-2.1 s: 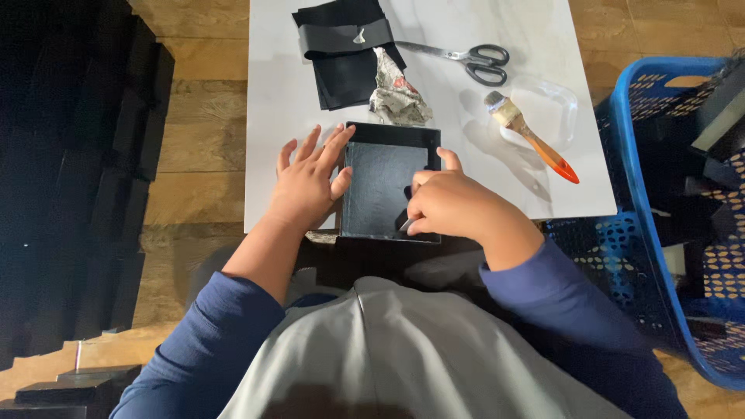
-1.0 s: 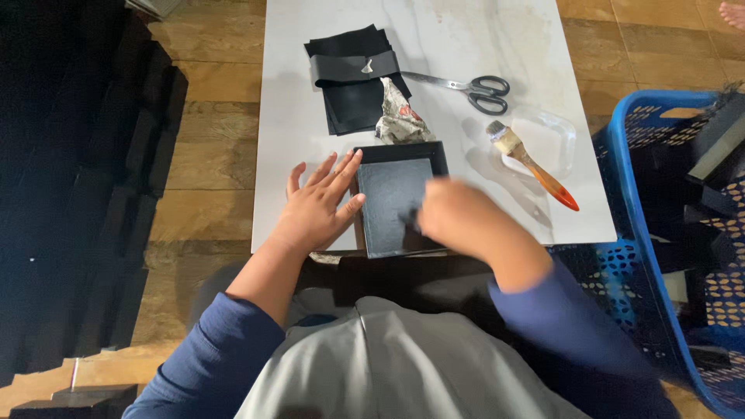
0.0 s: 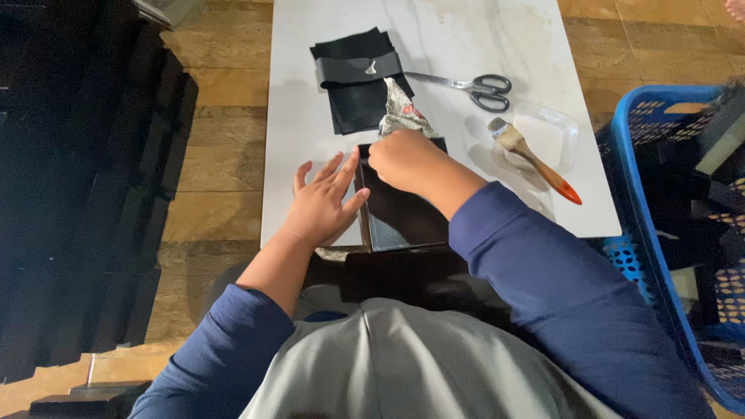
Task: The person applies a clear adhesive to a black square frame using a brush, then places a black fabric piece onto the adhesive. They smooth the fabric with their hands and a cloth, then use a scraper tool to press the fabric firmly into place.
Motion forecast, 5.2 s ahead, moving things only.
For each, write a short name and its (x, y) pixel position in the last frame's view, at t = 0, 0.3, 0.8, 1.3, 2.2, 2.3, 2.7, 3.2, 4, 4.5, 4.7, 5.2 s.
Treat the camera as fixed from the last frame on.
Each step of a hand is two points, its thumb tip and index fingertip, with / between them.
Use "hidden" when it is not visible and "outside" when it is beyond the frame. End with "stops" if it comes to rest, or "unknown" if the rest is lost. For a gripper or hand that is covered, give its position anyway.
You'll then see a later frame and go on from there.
shallow black square box: (404, 196) (406, 192) (393, 193) (386, 182) (401, 188) (402, 184) (399, 184) (405, 187) (413, 190) (421, 207) stops
left hand: (367, 191)/(355, 151) (366, 188)/(355, 147) (336, 181)/(329, 174) (335, 179)/(324, 161) (352, 204)/(355, 179) (354, 207)/(355, 179) (356, 205)/(357, 179) (365, 224)/(354, 178) (367, 230)/(363, 184) (398, 240)/(377, 207) (375, 172)/(374, 151) (376, 176)/(374, 159)
right hand: (372, 162)/(390, 169) (396, 231)/(412, 244) (454, 194)/(456, 184) (390, 193)/(389, 186) (388, 172)/(392, 179) (399, 150)/(402, 156) (420, 150)/(424, 167) (369, 186)/(380, 189) (386, 210)/(387, 215) (426, 225)/(425, 228) (411, 211)/(416, 212) (409, 181)/(413, 189)

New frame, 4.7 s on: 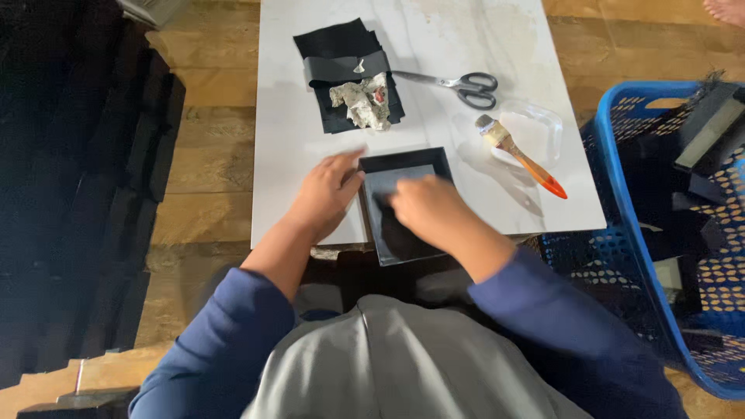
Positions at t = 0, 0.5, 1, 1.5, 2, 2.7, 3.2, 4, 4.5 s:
shallow black square box: (411, 205) (413, 201) (419, 197) (421, 198) (420, 195) (427, 201) (435, 203) (434, 203) (381, 187)
small gray scraper card: hidden hidden hidden hidden hidden (435, 244) (446, 235) (465, 220) (470, 185)
left hand: (364, 171)/(362, 150) (364, 175)/(362, 158) (370, 179)/(371, 159) (373, 178)/(373, 164) (374, 178)/(375, 159) (381, 186)/(373, 169) (377, 187)/(391, 166) (381, 190)/(390, 168) (334, 216)/(324, 211)
right hand: (400, 209)/(405, 210) (398, 180)/(401, 188) (441, 168)/(439, 178) (407, 247)/(410, 247) (462, 231)/(462, 227) (442, 241)/(445, 244) (436, 190)/(437, 193) (478, 208)/(480, 211) (481, 199)/(475, 195)

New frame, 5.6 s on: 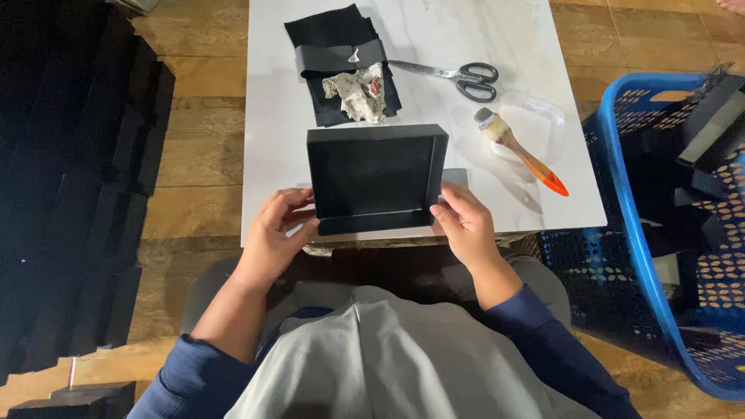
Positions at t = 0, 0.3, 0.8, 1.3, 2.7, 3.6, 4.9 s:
small gray scraper card: (455, 179) (455, 179) (455, 179) (445, 177) (338, 189) (342, 172) hidden
left hand: (317, 222)/(306, 196) (315, 217)/(308, 190) (316, 208)/(314, 191) (312, 206)/(309, 182) (317, 211)/(314, 186) stops
right hand: (434, 206)/(440, 181) (431, 206)/(436, 181) (430, 204)/(430, 189) (441, 192)/(442, 181) (338, 190)/(332, 184) (344, 169)/(337, 161) (350, 211)/(339, 220)

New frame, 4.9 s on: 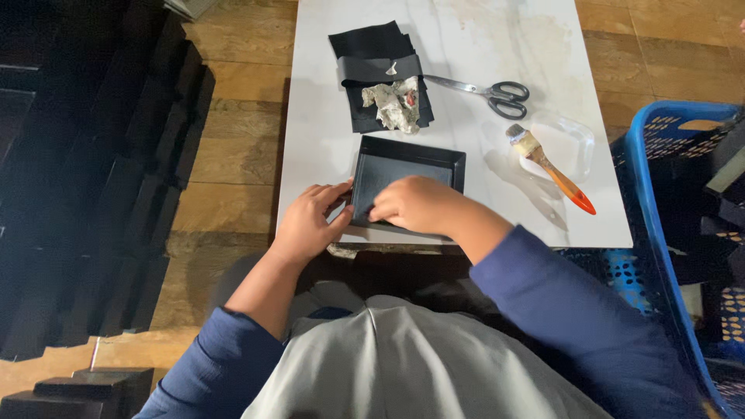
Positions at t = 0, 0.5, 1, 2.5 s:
shallow black square box: (407, 186) (410, 186) (409, 196) (389, 177)
left hand: (353, 212)/(352, 187) (361, 217)/(361, 182) (364, 221)/(365, 190) (346, 201)/(328, 159)
right hand: (382, 213)/(370, 222) (494, 148)/(489, 142) (447, 201)/(461, 208) (453, 185)/(451, 168)

